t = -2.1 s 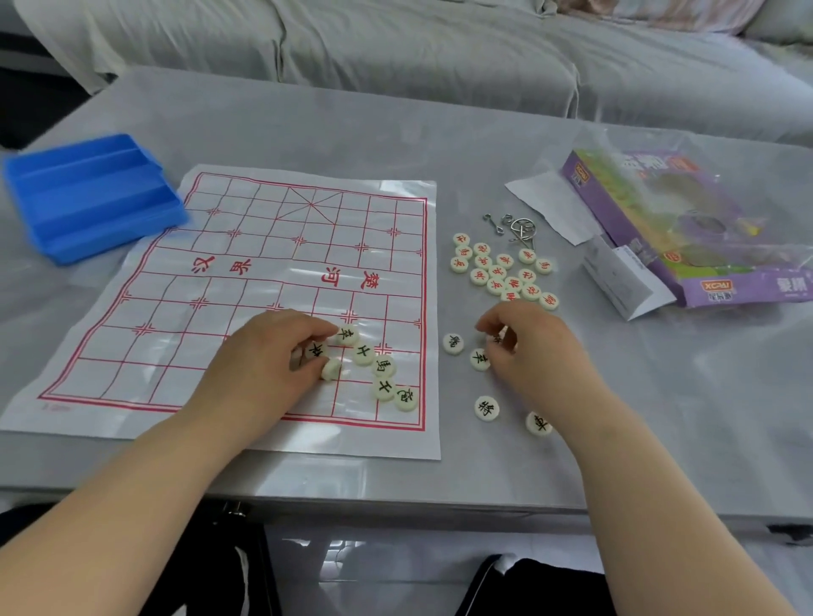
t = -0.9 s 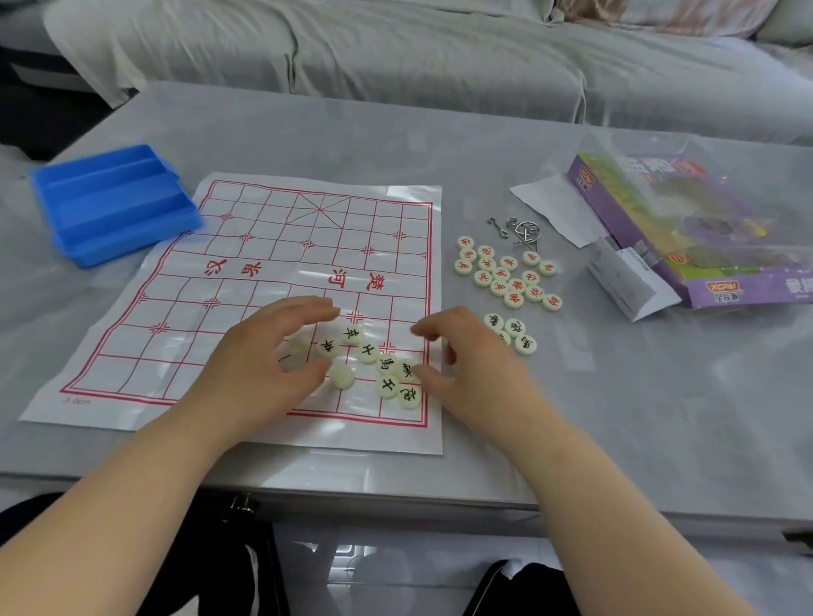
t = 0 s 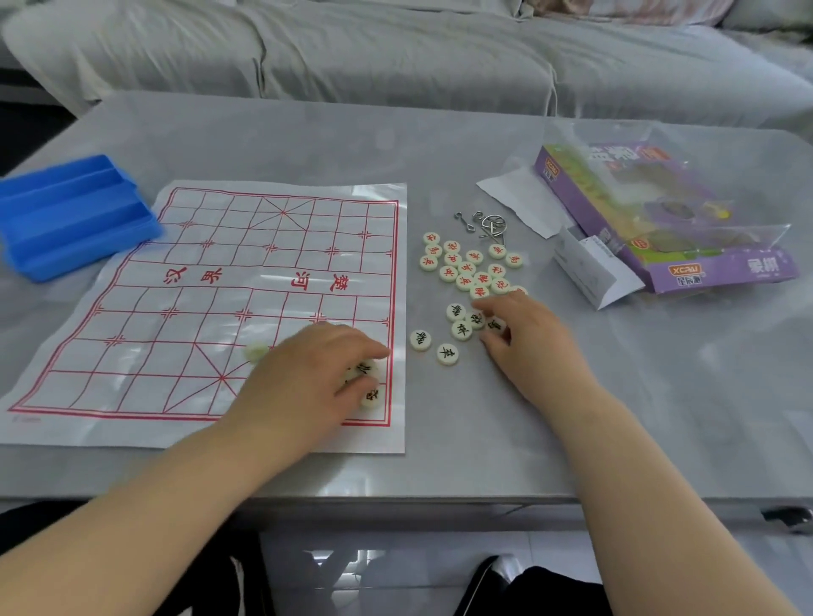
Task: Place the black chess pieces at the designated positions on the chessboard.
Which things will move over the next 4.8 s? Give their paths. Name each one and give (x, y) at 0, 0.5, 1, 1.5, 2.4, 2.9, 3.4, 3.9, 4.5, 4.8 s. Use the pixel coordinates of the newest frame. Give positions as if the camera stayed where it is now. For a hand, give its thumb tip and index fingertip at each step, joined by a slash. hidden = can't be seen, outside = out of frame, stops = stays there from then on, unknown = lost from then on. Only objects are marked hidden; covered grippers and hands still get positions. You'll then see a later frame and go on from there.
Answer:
round chess piece, black soldier 卒: (447, 353) (447, 353) (447, 353) (447, 353) (447, 353) (447, 353) (444, 354) (440, 354) (402, 333) (272, 294)
round chess piece, black soldier 卒: (461, 329) (461, 329) (461, 329) (461, 329) (458, 334) (450, 324) (347, 352) (347, 352) (347, 352) hidden
round chess piece, black soldier 卒: (456, 311) (456, 311) (456, 311) (465, 319) (482, 335) hidden hidden hidden hidden hidden
round chess piece, black general 將: (420, 339) (420, 339) hidden hidden (306, 358) stops
round chess piece, black cannon 砲: (476, 319) (475, 317) (336, 347) (339, 345) (346, 341) (346, 341) (346, 341) (346, 341) hidden hidden
round chess piece, black horse 馬: (495, 325) hidden hidden hidden (382, 348) (382, 348) (382, 348) hidden hidden hidden
left hand: (377, 364)/(392, 335) (319, 361)/(330, 327) (307, 352)/(313, 324) (430, 329)/(454, 315) (308, 348)/(320, 323) (291, 340)/(298, 311) (325, 359)/(326, 324) (341, 380)/(314, 293) (332, 363)/(327, 273) (162, 314)/(156, 249)
right hand: (482, 322)/(466, 291) (469, 315)/(469, 302) (325, 348)/(326, 321) (465, 331)/(428, 300) (452, 337)/(447, 315) (448, 321)/(447, 307) (356, 341)/(357, 304) (426, 348)/(416, 335) (388, 336)/(373, 315) (259, 289)/(236, 265)

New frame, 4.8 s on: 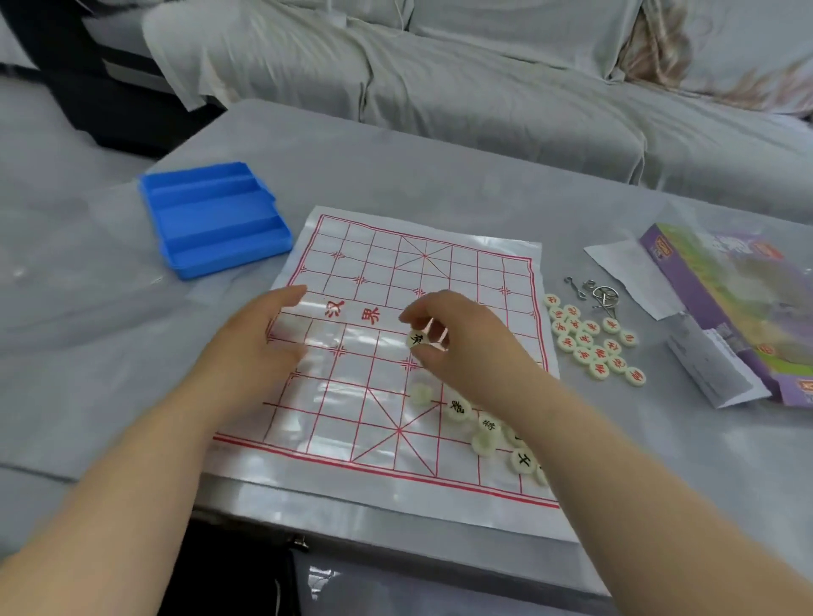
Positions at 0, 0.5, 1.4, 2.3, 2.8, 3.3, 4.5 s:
round chess piece, black soldier 卒: (418, 339) (312, 320) (267, 335) stops
round chess piece, black soldier 卒: (420, 394) (420, 394) (420, 394) (418, 388) (383, 391) (387, 387) (333, 344)
left hand: (305, 336)/(310, 274) (296, 352)/(266, 264) (295, 336)/(293, 273) (433, 378)/(432, 357) (385, 360)/(393, 358) (407, 381)/(406, 358) (289, 391)/(269, 285)
right hand: (408, 332)/(388, 305) (303, 326)/(298, 287) (385, 330)/(368, 310) (441, 396)/(439, 370) (461, 408)/(447, 391) (443, 402)/(430, 379) (316, 348)/(319, 326)

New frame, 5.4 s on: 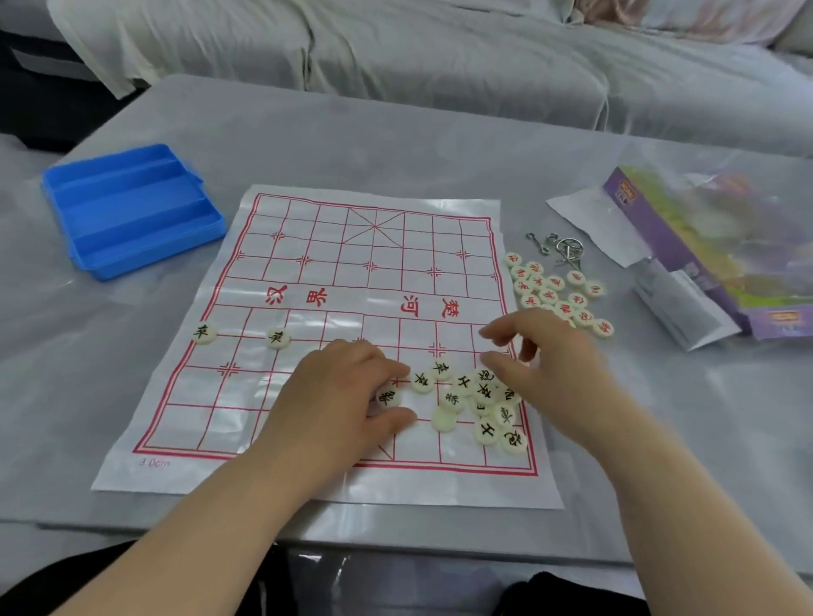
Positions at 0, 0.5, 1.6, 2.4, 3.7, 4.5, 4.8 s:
round chess piece, black soldier 卒: (441, 368) (442, 366) (360, 344) stops
round chess piece, black soldier 卒: (485, 391) (485, 391) (485, 391) (485, 391) (444, 342) (439, 350) (439, 350)
round chess piece, black elephant 象: (387, 398) (356, 399) (328, 406) stops
left hand: (421, 395)/(421, 348) (371, 399)/(398, 365) (282, 321)/(287, 282) (378, 366)/(395, 336) (438, 384)/(443, 359) (396, 384)/(398, 368) (376, 410)/(374, 403)
right hand: (476, 346)/(471, 326) (431, 360)/(424, 334) (356, 341)/(337, 311) (493, 349)/(492, 346) (439, 338)/(424, 314) (425, 361)/(424, 329) (407, 376)/(409, 353)

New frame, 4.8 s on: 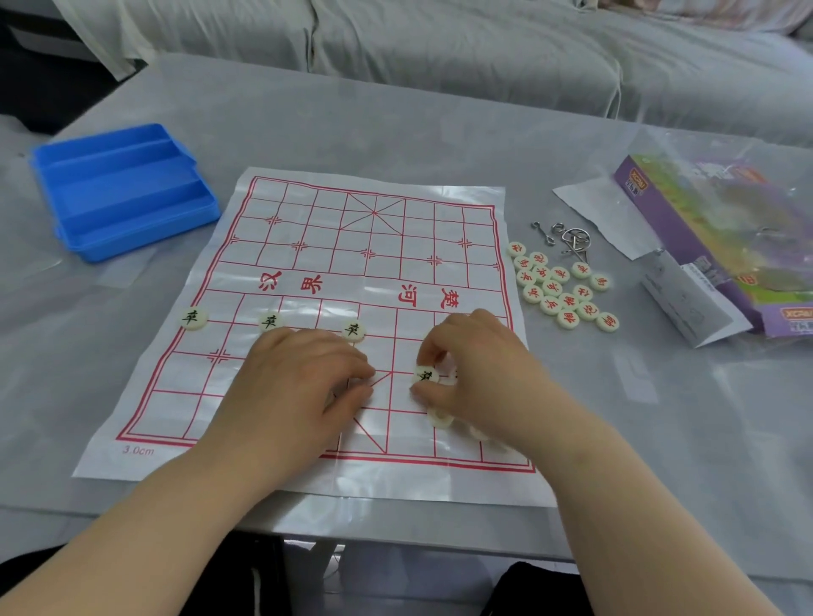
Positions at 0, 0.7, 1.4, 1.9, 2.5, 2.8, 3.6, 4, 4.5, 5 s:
round chess piece, black soldier 卒: (427, 376) (504, 343) stops
round chess piece, black general 將: (447, 392) (447, 392) (446, 391) (447, 384) (291, 388) (291, 412) (302, 421) stops
round chess piece, black cannon 砲: (483, 369) (483, 369) (483, 369) (483, 369) (485, 369) (486, 364) (244, 348) (225, 349) (216, 351) (216, 351)
left hand: (369, 402)/(367, 395) (418, 421)/(413, 413) (473, 399)/(466, 348) (454, 382)/(466, 350) (295, 394)/(310, 363) (295, 418)/(307, 384) (179, 384)/(197, 352) (170, 372)/(177, 323) (337, 378)/(367, 354) (456, 402)/(460, 358)
right hand: (401, 367)/(404, 343) (496, 343)/(483, 320) (500, 396)/(480, 369) (498, 401)/(488, 370) (474, 366)/(462, 350) (473, 360)/(453, 340) (209, 348)/(219, 322) (184, 354)/(203, 318) (515, 372)/(510, 370) (495, 384)/(485, 359)

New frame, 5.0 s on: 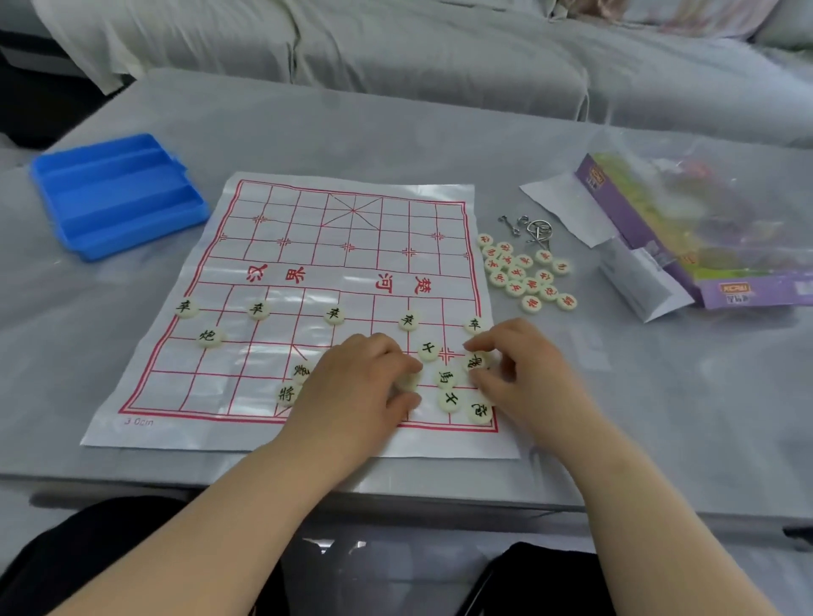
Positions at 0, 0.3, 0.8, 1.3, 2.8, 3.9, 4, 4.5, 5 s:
round chess piece, black cannon 砲: (479, 411) (479, 411) (479, 411) (479, 411) (480, 410) (445, 349) stops
round chess piece, black advisor 士: (428, 351) (428, 351) (428, 351) (428, 347) (361, 365) (326, 364) (306, 359) (238, 396) (224, 396)
round chess piece, black elephant 象: (476, 362) (521, 358) (531, 378) stops
left hand: (427, 373)/(431, 336) (396, 348)/(406, 334) (396, 334)/(409, 322) (441, 339)/(443, 314) (366, 364)/(378, 347) (334, 369)/(351, 347) (315, 366)/(329, 344) (252, 401)/(256, 375) (243, 401)/(236, 366)
right hand: (462, 358)/(454, 336) (509, 356)/(508, 340) (491, 356)/(477, 332) (503, 337)/(492, 332) (462, 406)/(445, 378) (435, 345)/(428, 324) (435, 345)/(436, 323) (361, 387)/(354, 366) (274, 380)/(267, 340)

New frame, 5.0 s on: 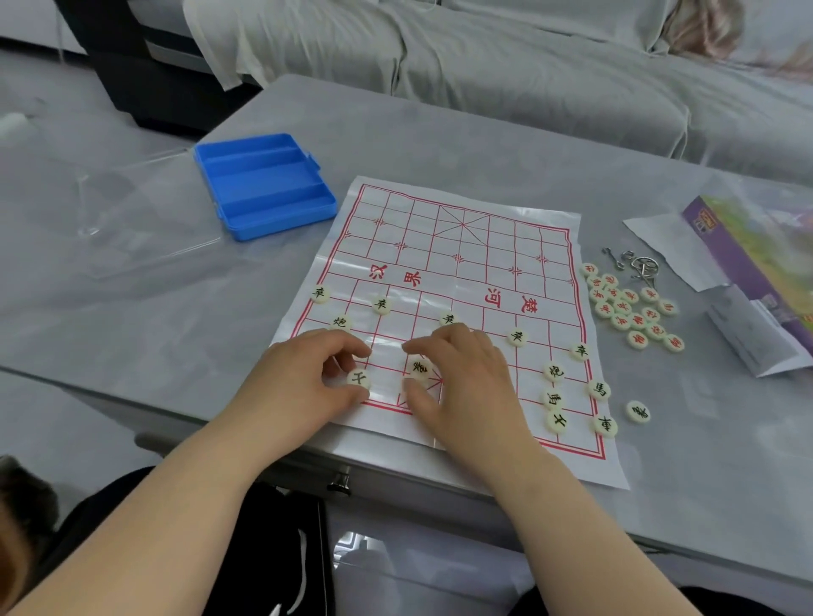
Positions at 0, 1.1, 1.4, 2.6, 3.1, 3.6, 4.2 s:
round chess piece, black elephant 象: (418, 368) (491, 428) (482, 424) (521, 427) stops
round chess piece, black advisor 士: (360, 378) (441, 373) (444, 369) (443, 372) (453, 373) (446, 372) (483, 429)
left hand: (371, 386)/(379, 354) (456, 367)/(463, 340) (463, 369)/(455, 345) (461, 380)/(457, 344) (434, 379)/(460, 343) (408, 391)/(421, 346) (413, 381)/(429, 343)
right hand: (402, 371)/(395, 335) (489, 431)/(465, 403) (487, 439)/(456, 406) (525, 415)/(512, 385) (470, 376)/(458, 350) (428, 362)/(435, 343) (473, 421)/(451, 388)

